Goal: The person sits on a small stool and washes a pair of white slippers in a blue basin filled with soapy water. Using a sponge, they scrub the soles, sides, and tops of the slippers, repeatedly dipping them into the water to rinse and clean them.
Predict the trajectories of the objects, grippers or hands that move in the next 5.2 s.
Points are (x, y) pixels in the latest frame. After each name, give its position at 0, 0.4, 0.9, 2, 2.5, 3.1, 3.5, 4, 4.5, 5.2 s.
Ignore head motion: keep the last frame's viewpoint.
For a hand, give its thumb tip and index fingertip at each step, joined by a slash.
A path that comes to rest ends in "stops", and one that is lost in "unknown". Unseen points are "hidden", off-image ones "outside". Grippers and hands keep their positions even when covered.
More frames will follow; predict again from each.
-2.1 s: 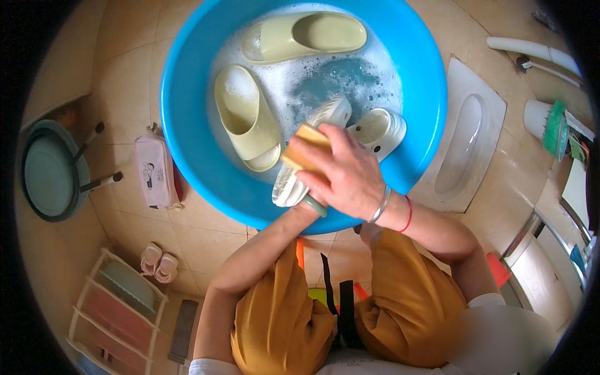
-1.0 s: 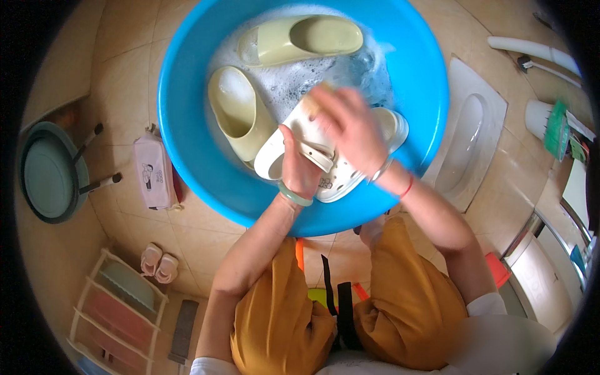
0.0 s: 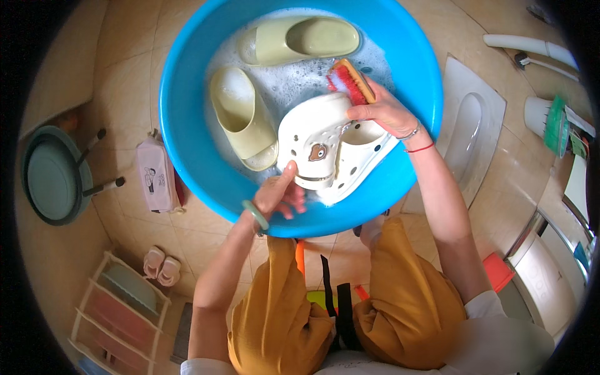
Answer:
white clog slipper with bear charm: (313, 141) (297, 146) (300, 143) (296, 150) (301, 182) (305, 184) (307, 185) (310, 174) (312, 171) (321, 192)
wooden scrub brush with red bristles: (351, 82) hidden hidden (311, 99) (297, 145) (274, 186) (321, 158) (350, 145) (360, 145) (322, 153)
left hand: (293, 163)/(298, 180) (301, 137)/(278, 89) (302, 131)/(277, 94) (307, 167)/(280, 121) (308, 172)/(303, 137) (311, 185)/(308, 159) (318, 184)/(315, 146) (315, 185)/(312, 148) (311, 185)/(306, 147) (324, 184)/(318, 152)
right hand: (348, 114)/(338, 72) (328, 123)/(319, 93) (313, 126)/(307, 98) (309, 116)/(303, 94) (302, 175)/(279, 153) (287, 213)/(262, 203) (322, 188)/(304, 170) (347, 175)/(328, 153) (355, 169)/(343, 148) (326, 189)/(306, 151)

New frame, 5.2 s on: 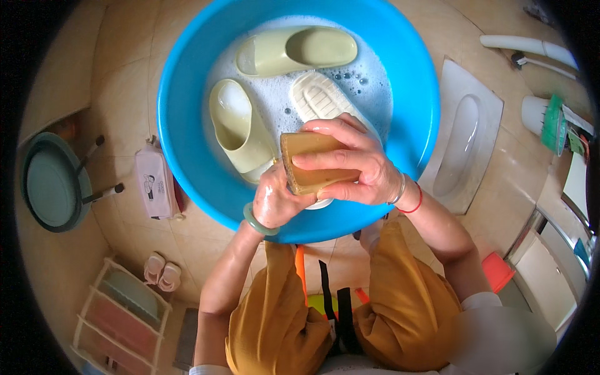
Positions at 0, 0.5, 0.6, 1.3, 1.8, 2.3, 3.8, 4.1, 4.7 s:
white clog slipper with bear charm: (317, 199) (310, 180) (308, 180) (265, 195) (292, 141) (289, 145) (313, 132) (311, 150) (306, 147)
wooden scrub brush with red bristles: (317, 162) (336, 133) (332, 134) (305, 153) hidden hidden (273, 177) (346, 99) (307, 138)
left hand: (320, 191)/(313, 159) (311, 196)/(306, 155) (310, 195)/(301, 151) (273, 220)/(231, 182) (283, 184)/(228, 155) (281, 193)/(236, 158) (289, 189)/(258, 159) (306, 186)/(275, 151) (302, 185)/(271, 151)
right hand: (322, 198)/(301, 161) (333, 158)/(323, 127) (327, 159)/(317, 126) (304, 149)/(293, 135) (346, 117)/(338, 112) (343, 96)/(346, 94) (276, 198)/(263, 166) (336, 113)/(339, 87) (299, 160)/(298, 130)

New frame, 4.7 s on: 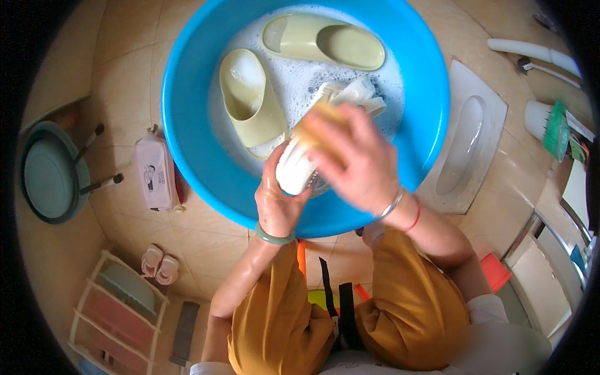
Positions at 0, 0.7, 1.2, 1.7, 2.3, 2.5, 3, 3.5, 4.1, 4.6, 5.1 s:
white clog slipper with bear charm: (319, 139) (310, 137) (323, 119) (327, 110) (316, 118) (320, 116) (318, 119) (321, 120) (311, 138) (315, 141) (319, 132)
wooden scrub brush with red bristles: (323, 128) (319, 125) (379, 120) (292, 114) (304, 115) (323, 170) (356, 90) (357, 107) (374, 112) (392, 105) (339, 117)
left hand: (312, 178)/(282, 141) (307, 177)/(271, 148) (294, 151)/(291, 140) (285, 151)/(307, 138) (279, 152)/(305, 138) (280, 156)/(304, 144) (278, 151)/(296, 143) (316, 159)/(288, 135) (288, 170)/(273, 142) (283, 185)/(282, 158) (315, 167)/(299, 129)
right hand: (314, 152)/(315, 120) (310, 147)/(305, 122) (371, 104)/(380, 97) (288, 137)/(286, 110) (298, 147)/(292, 113) (318, 191)/(311, 165) (346, 101)/(355, 78) (350, 124)/(355, 93) (371, 126)/(375, 96) (396, 109)/(395, 90) (333, 144)/(332, 112)

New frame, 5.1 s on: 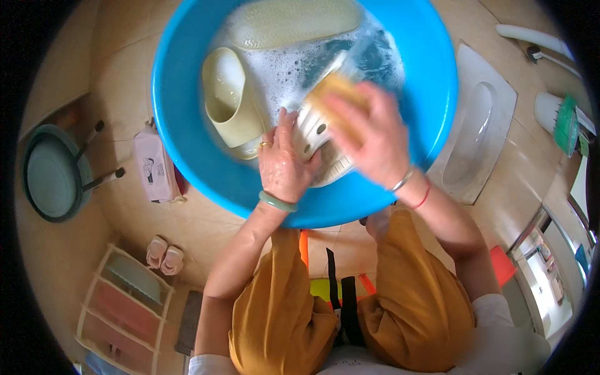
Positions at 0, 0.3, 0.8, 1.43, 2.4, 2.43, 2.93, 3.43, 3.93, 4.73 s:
white clog slipper with bear charm: (319, 117) (330, 109) (322, 105) (306, 105) (315, 127) (318, 123) (325, 108) (319, 119) (324, 100) (335, 103)
wooden scrub brush with red bristles: (337, 101) (361, 61) (340, 51) (370, 66) (324, 81) (331, 67) (369, 58) (324, 80) (349, 54) (356, 54)
left hand: (315, 154)/(298, 114) (321, 151)/(301, 115) (316, 156)/(289, 120) (275, 128)/(298, 120) (295, 128)/(323, 121) (294, 127)/(325, 121) (294, 110)/(288, 91) (286, 105)/(307, 102) (313, 114)/(299, 96) (298, 108)/(326, 99)
right hand: (332, 130)/(330, 96) (352, 77)/(352, 53) (343, 56)/(345, 43) (368, 59)/(368, 54) (317, 103)/(315, 75) (321, 93)/(320, 65) (357, 62)/(369, 48) (319, 99)/(320, 72) (347, 60)/(356, 38) (346, 69)/(350, 40)

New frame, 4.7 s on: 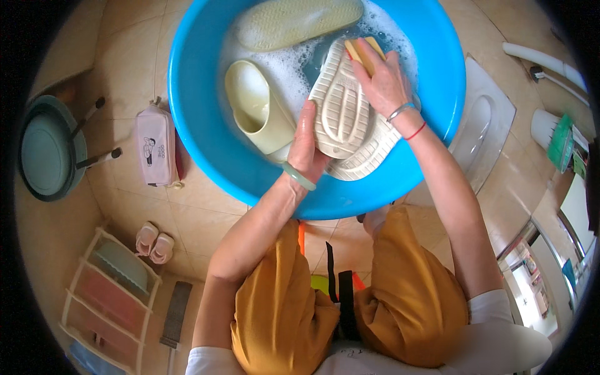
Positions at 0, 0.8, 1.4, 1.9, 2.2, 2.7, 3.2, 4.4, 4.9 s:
white clog slipper with bear charm: (341, 100) (345, 112) (342, 114) (343, 111) (338, 99) (336, 103) (334, 99) (322, 127) (343, 161)
wooden scrub brush with red bristles: (364, 56) (365, 82) (353, 79) (358, 59) (330, 133) (363, 43) (319, 122) (345, 60) (348, 84)
left hand: (307, 102)/(332, 97) (305, 113)/(332, 109) (304, 117)/(326, 111) (306, 117)/(327, 110) (295, 119)/(327, 117) (293, 109)/(321, 105) (288, 117)/(317, 111) (337, 101)/(318, 90) (350, 146)/(336, 98)
right hand: (353, 69)/(359, 43) (358, 96)/(363, 68) (342, 96)/(344, 68) (349, 76)/(354, 52) (325, 155)/(315, 124) (354, 51)/(362, 32) (321, 133)/(311, 105) (346, 54)/(348, 42) (337, 102)/(346, 71)

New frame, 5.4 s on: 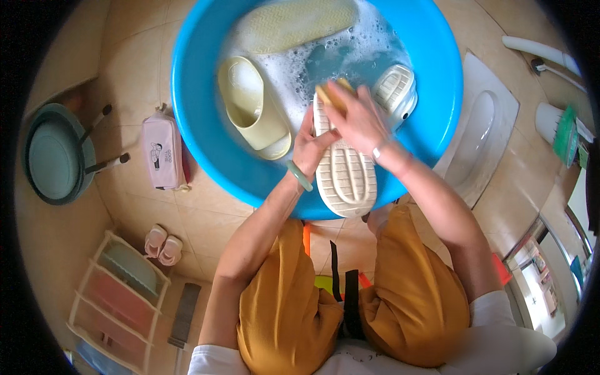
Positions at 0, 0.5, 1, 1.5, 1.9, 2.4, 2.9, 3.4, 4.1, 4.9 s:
white clog slipper with bear charm: (344, 152) (343, 151) (344, 151) (341, 146) (346, 145) (347, 144) (347, 144) (347, 145) (324, 156) (331, 159)
wooden scrub brush with red bristles: (335, 97) (341, 116) (341, 141) (332, 141) (322, 90) (320, 74) (318, 71) (324, 68) (325, 65) (325, 131)
left hand: (342, 134)/(330, 101) (327, 126)/(328, 111) (309, 107)/(332, 106) (304, 105)/(328, 99) (307, 106)/(324, 100) (307, 103)/(324, 98) (307, 102)/(324, 96) (306, 102)/(323, 95) (285, 112)/(313, 107) (293, 113)/(316, 106)
right hand: (331, 108)/(337, 84) (335, 125)/(338, 100) (334, 157)/(332, 124) (324, 153)/(321, 122) (316, 106)/(319, 82) (313, 91)/(317, 71) (312, 84)/(316, 61) (318, 79)/(322, 57) (319, 67)/(329, 55) (318, 148)/(320, 111)

